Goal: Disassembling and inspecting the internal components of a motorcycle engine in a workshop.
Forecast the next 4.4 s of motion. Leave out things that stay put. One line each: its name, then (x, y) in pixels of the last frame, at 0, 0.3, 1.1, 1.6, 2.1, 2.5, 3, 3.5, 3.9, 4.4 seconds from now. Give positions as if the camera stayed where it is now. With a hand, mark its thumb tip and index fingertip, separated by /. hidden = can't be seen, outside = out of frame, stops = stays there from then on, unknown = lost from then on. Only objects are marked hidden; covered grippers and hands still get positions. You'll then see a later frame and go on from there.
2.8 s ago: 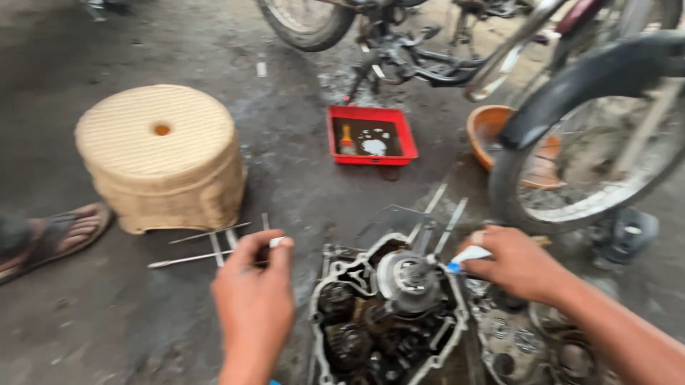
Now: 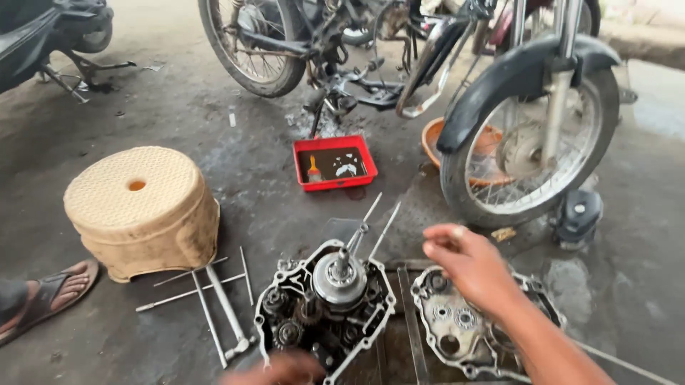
grey crankcase gasket: (345, 231) (370, 224) (446, 162) (500, 194) (448, 344) (386, 307) (347, 284) (342, 290) (335, 296) (337, 300)
left hand: (301, 379)/(312, 370) (261, 295)/(254, 288) (274, 298)/(268, 284) (285, 303)/(289, 295) (337, 343)/(371, 356) (282, 330)/(306, 321) (239, 302)/(267, 291) (254, 300)/(265, 296) (268, 307)/(264, 300) (270, 319)/(259, 307)
right hand: (429, 248)/(426, 238) (403, 235)/(408, 222) (474, 134)/(476, 135) (614, 130)/(596, 115) outside (445, 263)/(415, 250) (435, 279)/(419, 254) (413, 264)/(414, 249) (393, 273)/(399, 253) (392, 278)/(395, 260)

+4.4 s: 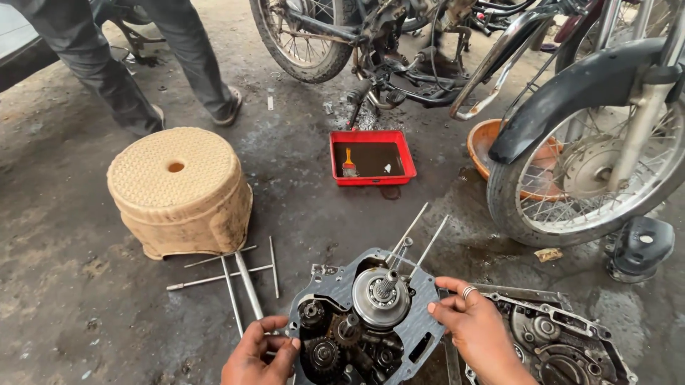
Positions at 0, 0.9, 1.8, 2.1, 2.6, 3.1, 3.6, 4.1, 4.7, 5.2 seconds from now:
left hand: (296, 341)/(284, 325) (297, 350)/(285, 333) outside outside outside/(384, 366) outside outside/(394, 384) outside outside/(409, 365) outside/(407, 367)
right hand: (431, 308)/(433, 287) (433, 309)/(441, 296) (438, 334)/(436, 312) (440, 331)/(438, 308) (446, 336)/(441, 318) (446, 342)/(441, 322) outside/(421, 348) outside/(431, 338) (423, 363)/(426, 310) (423, 342)/(433, 286)

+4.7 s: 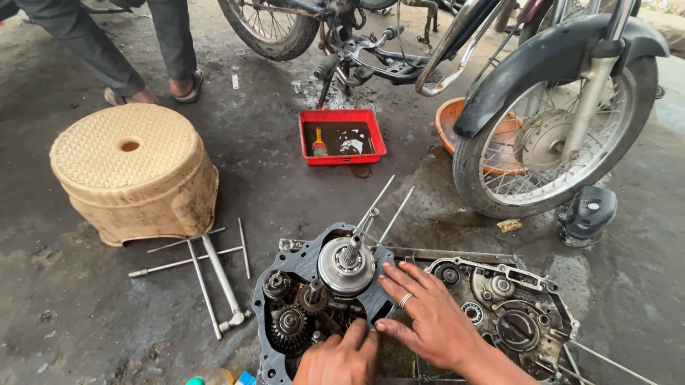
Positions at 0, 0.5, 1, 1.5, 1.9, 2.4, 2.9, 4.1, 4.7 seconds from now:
left hand: (366, 355)/(370, 331) (369, 352)/(368, 333) (370, 361)/(368, 341) (374, 358)/(369, 340) (375, 360)/(367, 343) (377, 364)/(369, 339) (380, 365)/(368, 341) (377, 366)/(372, 335) (374, 365)/(371, 338)
right hand: (380, 326)/(384, 277) (380, 306)/(392, 254) (416, 285)/(405, 232) (415, 283)/(405, 235) (410, 281)/(399, 233) (408, 286)/(396, 231) (408, 277)/(401, 231) (387, 277)/(399, 237) (423, 312)/(406, 269)

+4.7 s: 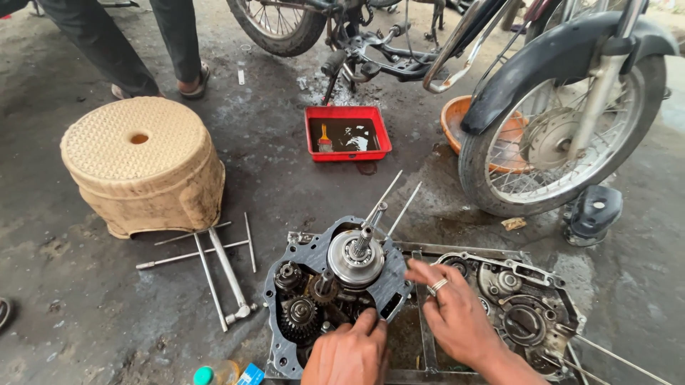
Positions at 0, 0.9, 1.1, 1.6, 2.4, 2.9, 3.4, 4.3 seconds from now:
left hand: (382, 352)/(379, 326) (371, 346)/(381, 323) (371, 344)/(381, 325) (373, 345)/(378, 330) (379, 343)/(377, 330) (381, 344)/(376, 336) (370, 344)/(372, 339) (271, 355)/(252, 335)
right hand: (431, 301)/(415, 258) (421, 332)/(425, 268) (427, 321)/(438, 261) (419, 302)/(417, 250) (429, 325)/(430, 266) (430, 326)/(430, 276) (419, 307)/(419, 266) (413, 335)/(398, 283)

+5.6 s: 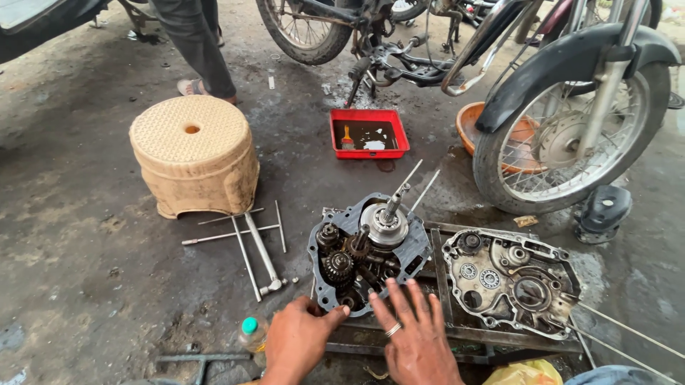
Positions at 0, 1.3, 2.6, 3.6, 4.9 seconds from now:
left hand: (345, 311)/(316, 321) (322, 295)/(317, 302) (325, 297)/(321, 301) (322, 288)/(319, 296) (310, 246)/(311, 255)
right hand: (393, 342)/(373, 289) (407, 317)/(396, 283) (337, 354)/(333, 314) (323, 351)/(333, 298) (320, 304)/(320, 262)

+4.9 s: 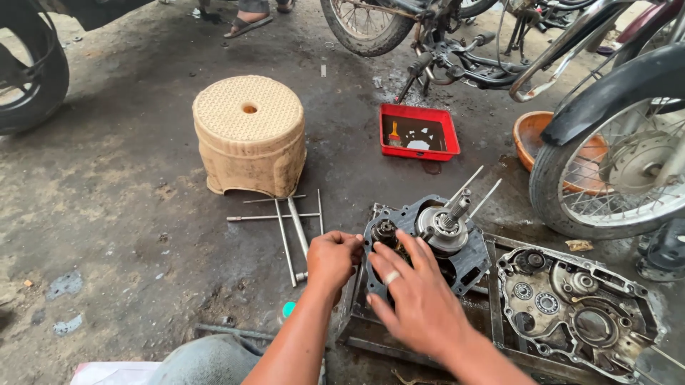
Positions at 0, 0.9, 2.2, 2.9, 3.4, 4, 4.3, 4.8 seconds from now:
left hand: (359, 236)/(359, 245) (360, 239)/(358, 243) (366, 251)/(359, 249) (357, 291)/(367, 270) (352, 298)/(369, 260) (357, 303)/(375, 258) (361, 307)/(380, 273) (352, 312)/(369, 270)
right hand: (372, 297)/(375, 255) (377, 274)/(372, 241) (396, 321)/(386, 283) (403, 317)/(384, 282) (399, 334)/(384, 301) (397, 333)/(386, 298) stops

